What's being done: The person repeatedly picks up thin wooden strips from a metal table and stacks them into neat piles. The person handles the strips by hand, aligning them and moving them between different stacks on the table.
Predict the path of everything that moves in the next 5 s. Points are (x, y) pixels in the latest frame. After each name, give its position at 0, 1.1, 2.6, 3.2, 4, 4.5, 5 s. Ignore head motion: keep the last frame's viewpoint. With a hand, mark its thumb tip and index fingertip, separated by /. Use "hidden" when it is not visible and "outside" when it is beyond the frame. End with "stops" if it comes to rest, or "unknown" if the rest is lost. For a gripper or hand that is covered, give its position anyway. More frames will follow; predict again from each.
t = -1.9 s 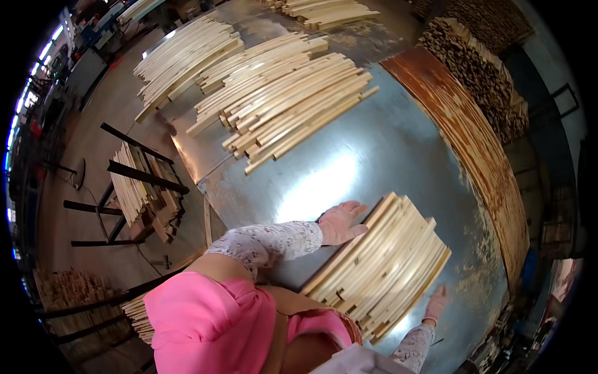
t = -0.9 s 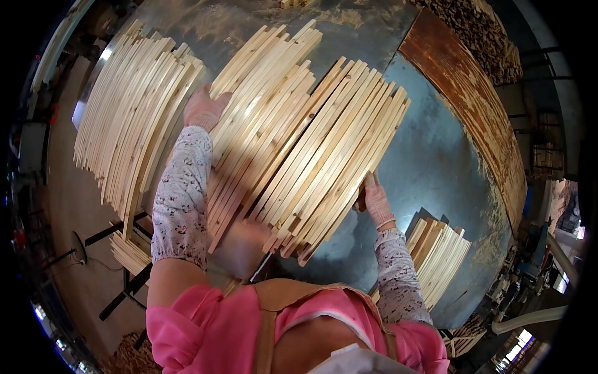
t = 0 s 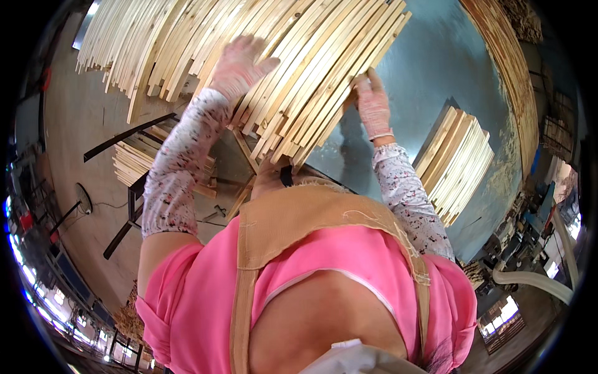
bundle of long wooden strips: (318, 70) (343, 101) (322, 67) (321, 58) (134, 217) (154, 188) (161, 183)
left hand: (277, 63)/(257, 37) (305, 191)/(290, 168) (267, 90)/(238, 73) (302, 64)/(287, 28) (141, 235)/(134, 233) (157, 204)/(157, 210) (163, 193)/(151, 194)
right hand: (357, 78)/(364, 74) (317, 130)/(312, 94) (354, 63)/(358, 57) (358, 57)/(363, 35) (130, 215)/(123, 192) (153, 203)/(155, 196) (134, 216)/(132, 202)

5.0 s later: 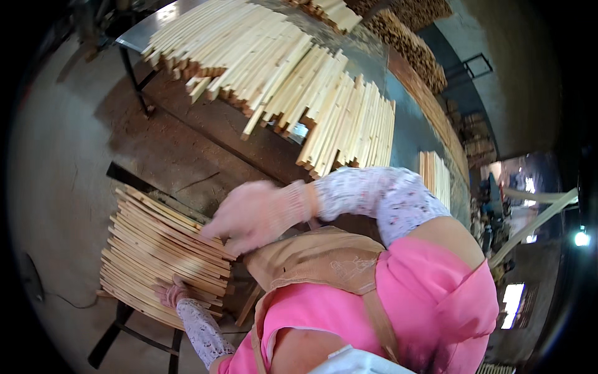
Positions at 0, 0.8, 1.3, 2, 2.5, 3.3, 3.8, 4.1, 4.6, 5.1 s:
bundle of long wooden strips: (166, 266) (168, 250) stops
bundle of long wooden strips: (350, 126) (342, 133) (330, 130) (365, 134) (373, 127) hidden hidden hidden hidden hidden
bundle of long wooden strips: (234, 51) (234, 51) (234, 51) (234, 51) (234, 51) (257, 40) (286, 47) (336, 50) (374, 81) (374, 81)
stack of short wooden strips: (435, 178) (435, 178) (435, 178) (435, 178) (435, 178) (435, 178) (435, 178) (446, 180) (431, 193) (422, 180)
left hand: (175, 277)/(156, 278) (266, 170)/(248, 165) (267, 152)/(249, 159) (344, 129)/(320, 115) (354, 125)/(337, 105) (196, 24)/(178, 22) (196, 18)/(184, 3) (320, 77)/(318, 54) (419, 196)/(413, 181) (405, 173)/(394, 156)
right hand: (233, 253)/(221, 236) (379, 151)/(375, 151) (378, 149)/(377, 144) (388, 153)/(387, 147) (393, 164)/(396, 160) (257, 64)/(276, 66) (316, 84)/(315, 83) (423, 175)/(428, 179) (437, 213)/(437, 215) (423, 202)/(426, 203)

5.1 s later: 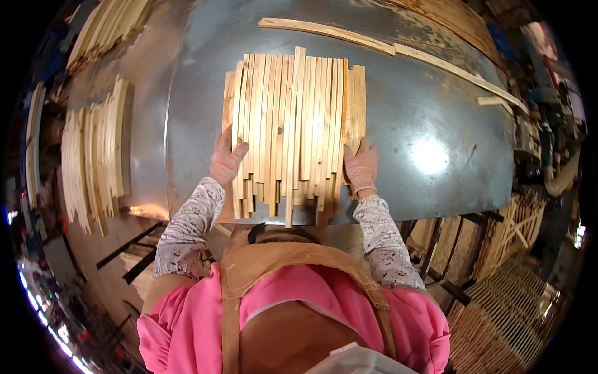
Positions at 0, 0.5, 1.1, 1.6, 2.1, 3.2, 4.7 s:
stack of short wooden strips: (293, 131) (278, 130) (276, 128) (277, 124) (279, 120) (246, 99) (246, 99)
small bunch of wooden strips: hidden hidden hidden hidden hidden (327, 116) (219, 119)
left hand: (248, 145)/(230, 125) (230, 148)/(222, 134) (223, 148)/(216, 138) (224, 150)/(220, 143) (227, 150)/(218, 143) (314, 128)/(312, 125) (224, 119)/(217, 102)
right hand: (345, 149)/(365, 140) (338, 151)/(347, 137) (337, 125)/(350, 106) (328, 125)/(333, 121) (334, 129)/(341, 117) (325, 115)/(321, 120) (275, 59)/(278, 36)

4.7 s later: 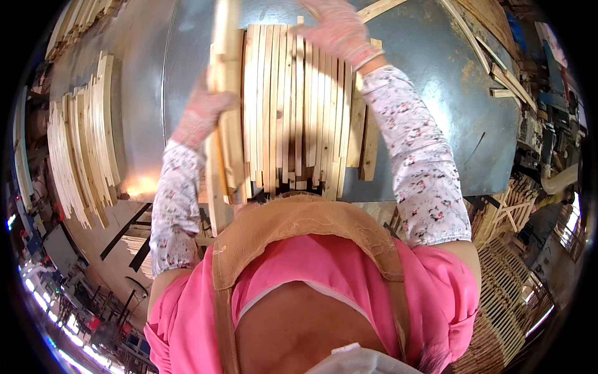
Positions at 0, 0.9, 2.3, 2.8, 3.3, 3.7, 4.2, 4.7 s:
small bunch of wooden strips: (226, 98) (154, 120) stops
small bunch of wooden strips: hidden hidden (250, 106) (204, 129) (177, 115) (176, 128) stops
small bunch of wooden strips: hidden hidden hidden hidden hidden (333, 71) (295, 86) (290, 91)
left hand: (231, 96)/(220, 73) (314, 37)/(307, 24) (216, 37)/(198, 40) (207, 147)/(190, 124) (189, 163)/(164, 155) (332, 117)/(312, 75) (317, 78)/(304, 68) (320, 100)/(290, 78)
right hand: (297, 27)/(301, 1) (324, 46)/(325, 31) (226, 100)/(225, 86) (237, 112)/(235, 82) (339, 33)/(339, 22) (338, 34)/(334, 18) (336, 72)/(340, 62) (337, 70)/(348, 45)

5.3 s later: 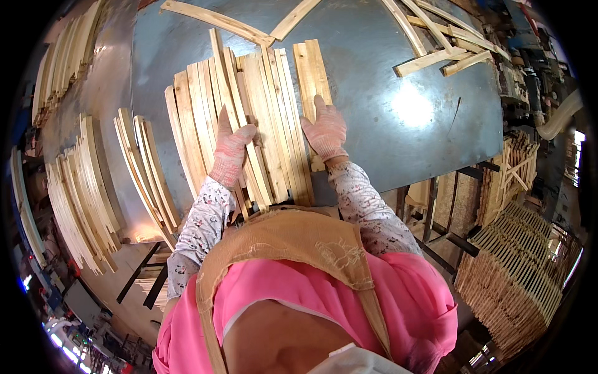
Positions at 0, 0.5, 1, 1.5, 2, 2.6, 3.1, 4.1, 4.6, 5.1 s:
stack of short wooden strips: (248, 126) (248, 126) (248, 126) (248, 126) (248, 126) (248, 126) (240, 129) (241, 131) (232, 145) (192, 157)
small bunch of wooden strips: (154, 173) (154, 173) (154, 173) (154, 173) (156, 180) (140, 190) stops
small bunch of wooden strips: (238, 117) (216, 126) (210, 139) (155, 159) (167, 174) (147, 187) stops
short wide wooden slat: (307, 103) (306, 98) (307, 99) (276, 83) hidden hidden hidden hidden hidden hidden
short wide wooden slat: (321, 98) (321, 98) (321, 98) (287, 149) hidden hidden hidden hidden hidden hidden
thin wooden strip: hidden hidden hidden hidden hidden hidden hidden (272, 113) (248, 124) (159, 140)
left hand: (250, 126)/(225, 104) (225, 128)/(201, 110) (219, 140)/(215, 126) (174, 173)/(157, 172) (149, 181)/(140, 180) (190, 168)/(172, 150) (228, 145)/(202, 135) (229, 76)/(221, 58) (231, 59)/(229, 48) (159, 167)/(150, 165)
right hand: (307, 117)/(322, 97) (294, 126)/(300, 111) (316, 132)/(331, 111) (306, 119)/(319, 91) (181, 188)/(179, 174) (232, 142)/(244, 121) (258, 131)/(282, 104) (269, 120)/(287, 100) (252, 132)/(263, 97) (178, 112)/(178, 80)

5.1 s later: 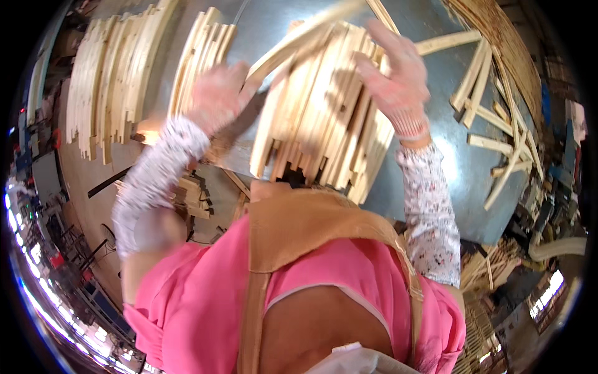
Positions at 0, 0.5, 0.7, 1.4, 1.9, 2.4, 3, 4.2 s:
stack of short wooden strips: (322, 108) (322, 108) (331, 98) (327, 101) (327, 101) (327, 101) (327, 101) (339, 106)
thin wooden strip: (271, 61) (218, 95) (218, 95) (218, 95) hidden hidden hidden hidden
bundle of short wooden strips: hidden (347, 102) (347, 104) (397, 87) (432, 160) stops
thin wooden strip: hidden hidden hidden hidden (424, 170) (409, 168) (217, 94) (205, 99)
left hand: (255, 86)/(244, 77) (281, 103)/(267, 76) (308, 105)/(297, 81) (365, 103)/(349, 69) (427, 168)/(420, 152) (400, 159)/(387, 141) (215, 106)/(205, 86) (274, 133)/(275, 128)
right hand: (352, 59)/(361, 32) (367, 101)/(389, 98) (364, 102)/(385, 99) (402, 102)/(422, 90) (439, 186)/(451, 173) (441, 176)/(443, 167) (395, 125)/(412, 113) (401, 99)/(410, 101)

